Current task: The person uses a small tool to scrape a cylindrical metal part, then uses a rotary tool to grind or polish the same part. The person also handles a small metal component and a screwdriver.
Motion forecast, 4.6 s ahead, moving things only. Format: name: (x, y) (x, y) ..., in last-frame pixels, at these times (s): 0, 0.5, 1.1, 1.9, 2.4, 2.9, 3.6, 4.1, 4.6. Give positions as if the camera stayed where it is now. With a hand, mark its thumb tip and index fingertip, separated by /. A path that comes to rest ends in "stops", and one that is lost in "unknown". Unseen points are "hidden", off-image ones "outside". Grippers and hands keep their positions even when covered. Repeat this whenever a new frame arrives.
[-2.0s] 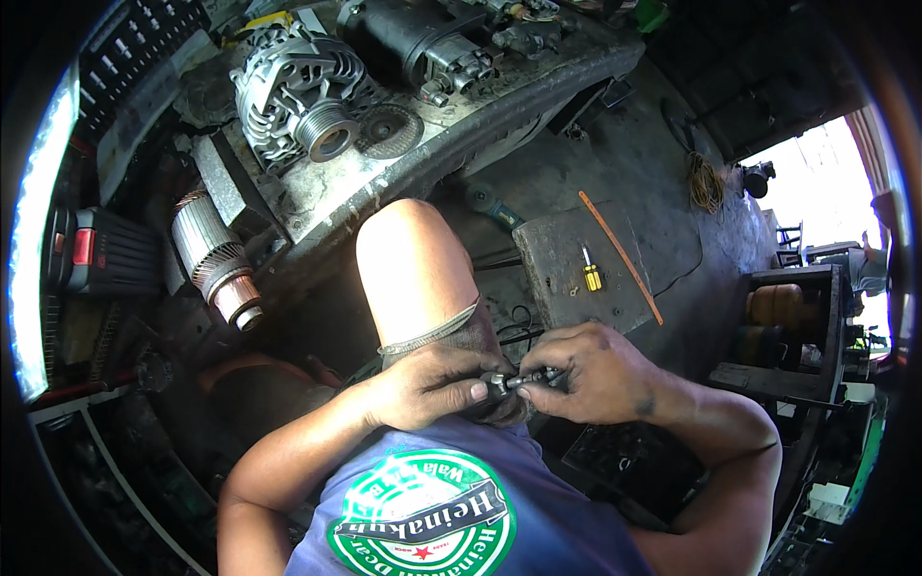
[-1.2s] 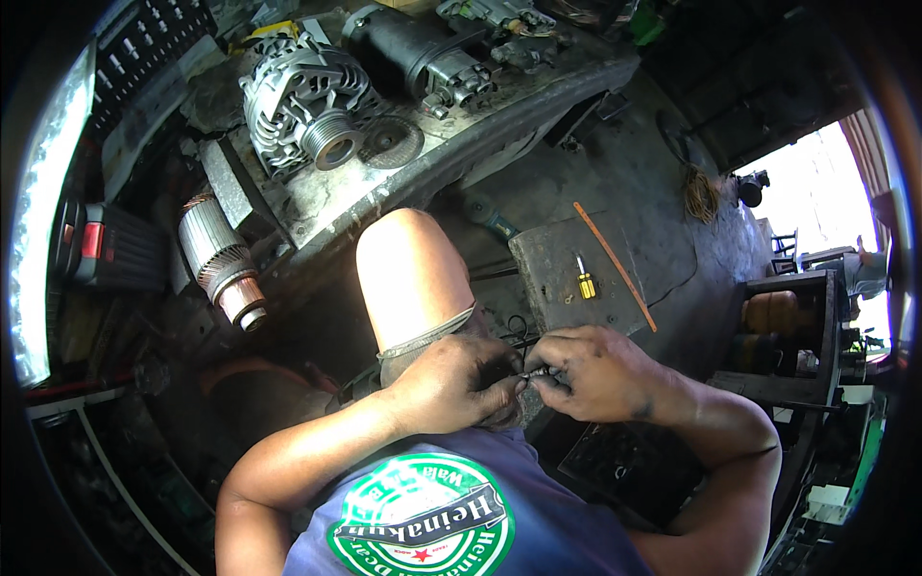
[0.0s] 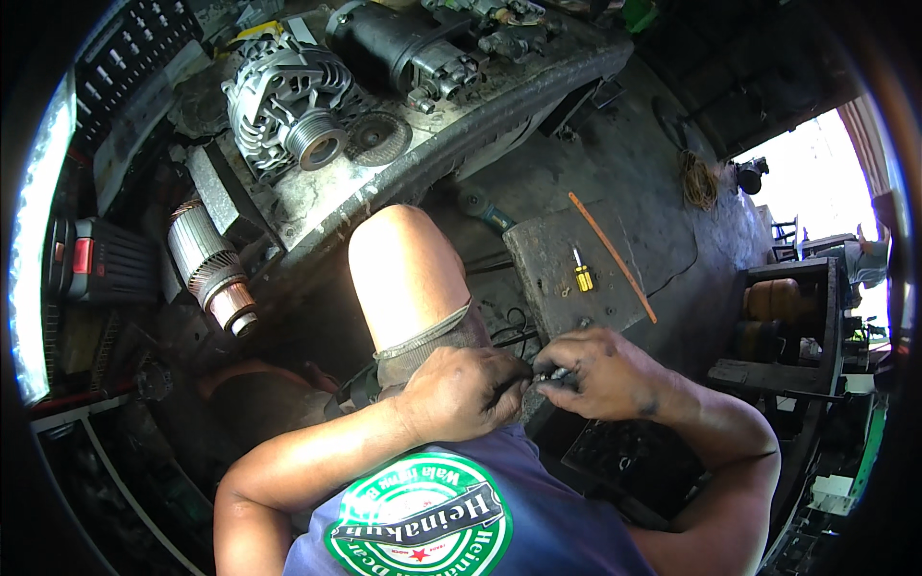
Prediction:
small cylindrical metal part: (523, 382) (511, 387) (525, 386) (519, 384) (506, 386) (502, 389) (502, 385) (498, 379) (492, 371)
slim metal scraping tool: (552, 376) (541, 382) (544, 382) (540, 378) (539, 379) (536, 382) (534, 379) (522, 380) (518, 377)
left hand: (523, 397)/(522, 367) (515, 398)/(508, 381) (526, 399)/(524, 373) (519, 397)/(529, 361) (496, 389)/(508, 377) (492, 406)/(515, 367) (509, 409)/(508, 368) (505, 392)/(502, 371) (504, 384)/(496, 370)

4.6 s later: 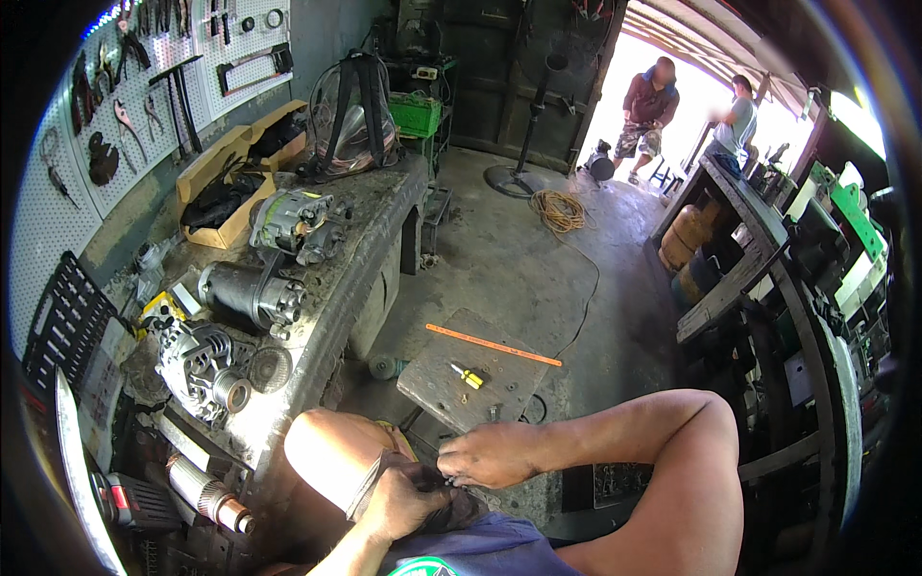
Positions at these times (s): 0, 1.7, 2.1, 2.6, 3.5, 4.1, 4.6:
small cylindrical metal part: (438, 485) (453, 494) (459, 479) (446, 481) (441, 462) hidden hidden
slim metal scraping tool: (451, 480) (461, 483) (483, 466) (469, 471) (489, 466) (337, 572) (410, 508)
left hand: (450, 489)/(443, 483) (459, 503)/(452, 490) (460, 488)/(458, 482) (455, 487)/(449, 482) (443, 464)/(439, 467) (465, 466)/(465, 456) (437, 444)/(437, 437)
right hand: (462, 486)/(457, 472) (472, 490)/(460, 473) (473, 483)/(461, 464) (468, 485)/(457, 466) (481, 477)/(460, 439) outside/(285, 556) (406, 520)/(379, 504)

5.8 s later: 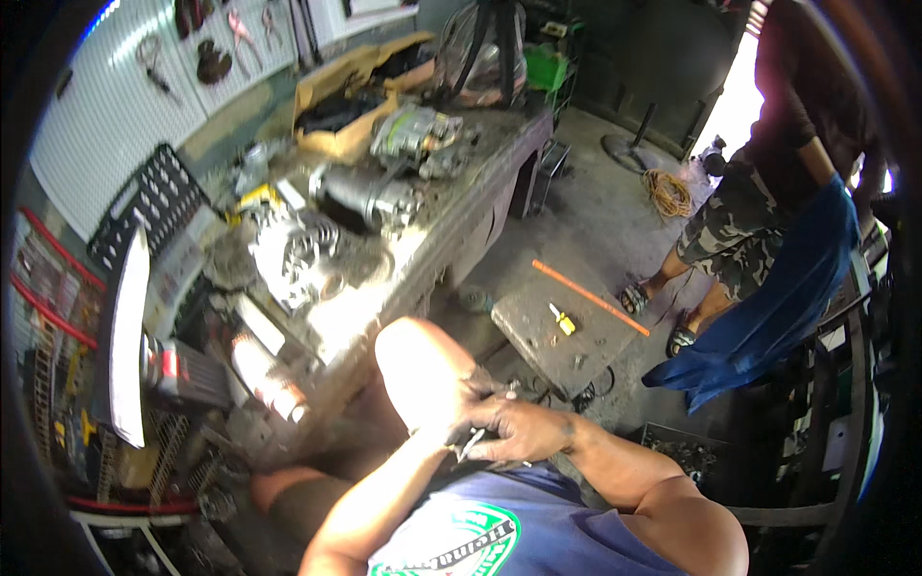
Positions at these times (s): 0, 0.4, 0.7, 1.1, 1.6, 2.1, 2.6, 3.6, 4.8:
small cylindrical metal part: hidden (518, 400) (520, 397) (521, 404) (527, 406) (528, 408) stops
slim metal scraping tool: (473, 439) (557, 372) (553, 368) (548, 379) (543, 379) (545, 388) (545, 392) (541, 399) (541, 400)
left hand: (511, 399)/(511, 395) (517, 406)/(517, 409) (518, 408)/(519, 408) (517, 414)/(521, 407) (523, 418)/(531, 406) (530, 415)/(533, 409) stops
right hand: (472, 455)/(451, 443) (548, 386)/(540, 370) (550, 380)/(541, 369) (555, 386)/(546, 370) (549, 386)/(538, 374) (550, 393)/(538, 379) (553, 397)/(538, 384) (556, 400)/(538, 389) (563, 400)/(541, 391)

